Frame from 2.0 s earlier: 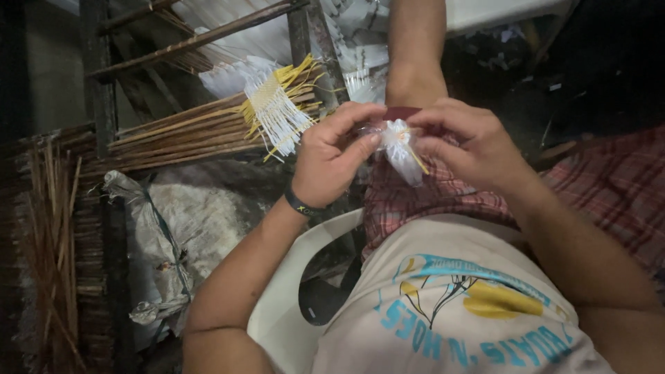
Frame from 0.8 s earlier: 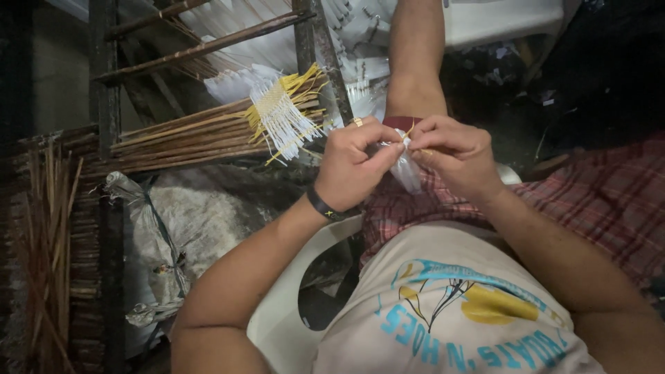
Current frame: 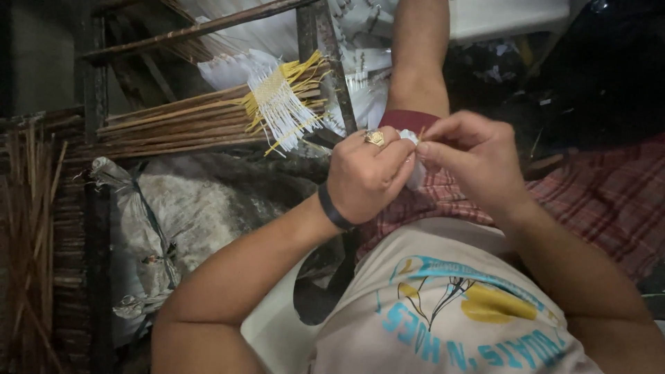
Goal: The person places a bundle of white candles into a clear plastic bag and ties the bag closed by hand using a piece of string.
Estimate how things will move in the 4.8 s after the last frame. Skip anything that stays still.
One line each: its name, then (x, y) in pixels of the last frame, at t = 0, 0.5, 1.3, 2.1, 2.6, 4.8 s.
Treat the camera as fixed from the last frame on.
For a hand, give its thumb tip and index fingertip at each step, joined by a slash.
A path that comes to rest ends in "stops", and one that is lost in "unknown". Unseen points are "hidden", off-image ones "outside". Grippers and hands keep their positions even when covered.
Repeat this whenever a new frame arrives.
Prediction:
bagged bundle of white candles: (412, 161) (419, 162) (410, 145) (498, 105) hidden hidden
short yellow string: (420, 138) (429, 150) (433, 154) hidden hidden hidden
wooden candle-hanging rod: (197, 30) (197, 30) (197, 30) hidden hidden (220, 32)
left hand: (414, 151)/(412, 152) (420, 150)/(427, 151) (396, 131)/(394, 129) (413, 219)/(407, 195) (410, 211)/(410, 196) (233, 35)/(224, 27)
right hand: (416, 147)/(424, 137) (431, 145)/(427, 157) (409, 166)/(421, 133) (509, 86)/(524, 85) (463, 78)/(468, 71) (338, 3)/(340, 1)

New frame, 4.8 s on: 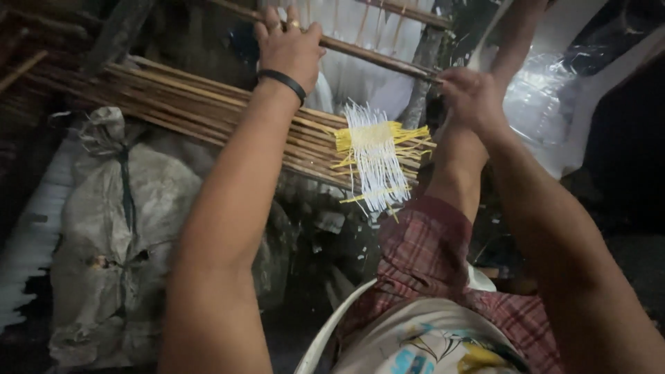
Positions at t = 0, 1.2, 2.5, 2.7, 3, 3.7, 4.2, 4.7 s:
bundle of white taper candles: hidden hidden (565, 264) (586, 275) (630, 297) (644, 289) (607, 284) (586, 281)
clear plastic bag: hidden hidden hidden hidden hidden (526, 124) (542, 122) (540, 166)
wooden candle-hanging rod: (327, 43) (347, 48) (337, 45) stops
left hand: (320, 45)/(313, 33) (342, 40)/(308, 18) (602, 279)/(569, 268) (632, 291)/(605, 256) (526, 164)/(529, 156) (502, 136)/(509, 127) (517, 134)/(520, 131) (523, 179)/(528, 178)

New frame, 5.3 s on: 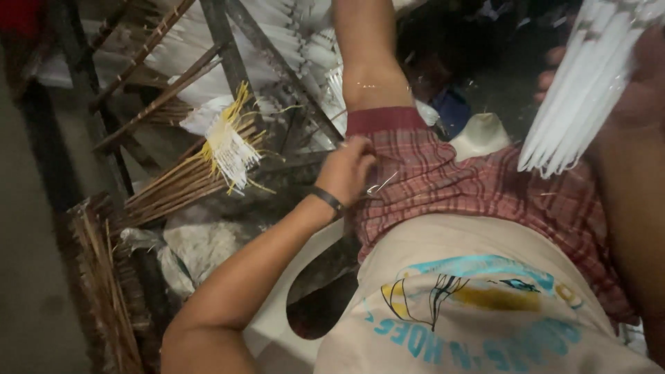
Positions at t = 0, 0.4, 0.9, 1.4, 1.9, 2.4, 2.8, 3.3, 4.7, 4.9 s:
bundle of white taper candles: (580, 88) (583, 88) (593, 98) (589, 140) (571, 175) (538, 177) (538, 179) (511, 183) (366, 131) (397, 120)
clear plastic bag: (382, 145) (391, 141) (419, 126) (527, 123) (503, 69) (564, 55) (536, 58) (491, 85) (383, 128) (396, 126)
left hand: (370, 158)/(370, 149) (356, 162)/(352, 150) (390, 105)/(387, 102) (531, 104)/(541, 111) (469, 91)/(493, 50) (485, 109)/(527, 74) (484, 120)/(529, 86) (479, 135)/(531, 95) (363, 163)/(369, 142) (357, 162)/(362, 120)
right hand: (658, 34)/(573, 24) (652, 42)/(580, 24) (658, 46)/(567, 44) outside/(597, 62) (617, 159)/(512, 151) (573, 151)/(492, 170) (551, 147)/(504, 147) (512, 107)/(489, 113) (374, 152)/(378, 142) (380, 151)/(371, 124)

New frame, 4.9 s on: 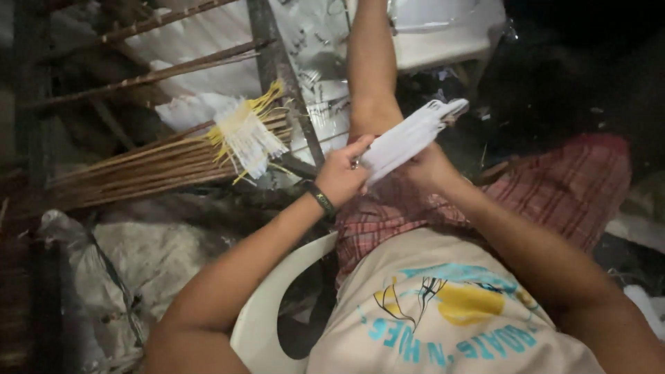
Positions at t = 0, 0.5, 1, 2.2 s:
bundle of white taper candles: (405, 140) (399, 129) (380, 161) (370, 152)
clear plastic bag: (403, 145) (404, 136) (380, 144) (369, 138)
left hand: (361, 172)/(372, 136) (361, 156)/(370, 110) (362, 146)/(365, 89) (382, 160)/(370, 131)
right hand: (386, 164)/(381, 140) (387, 138)/(380, 120) (413, 100)/(408, 71) (383, 176)/(383, 156)

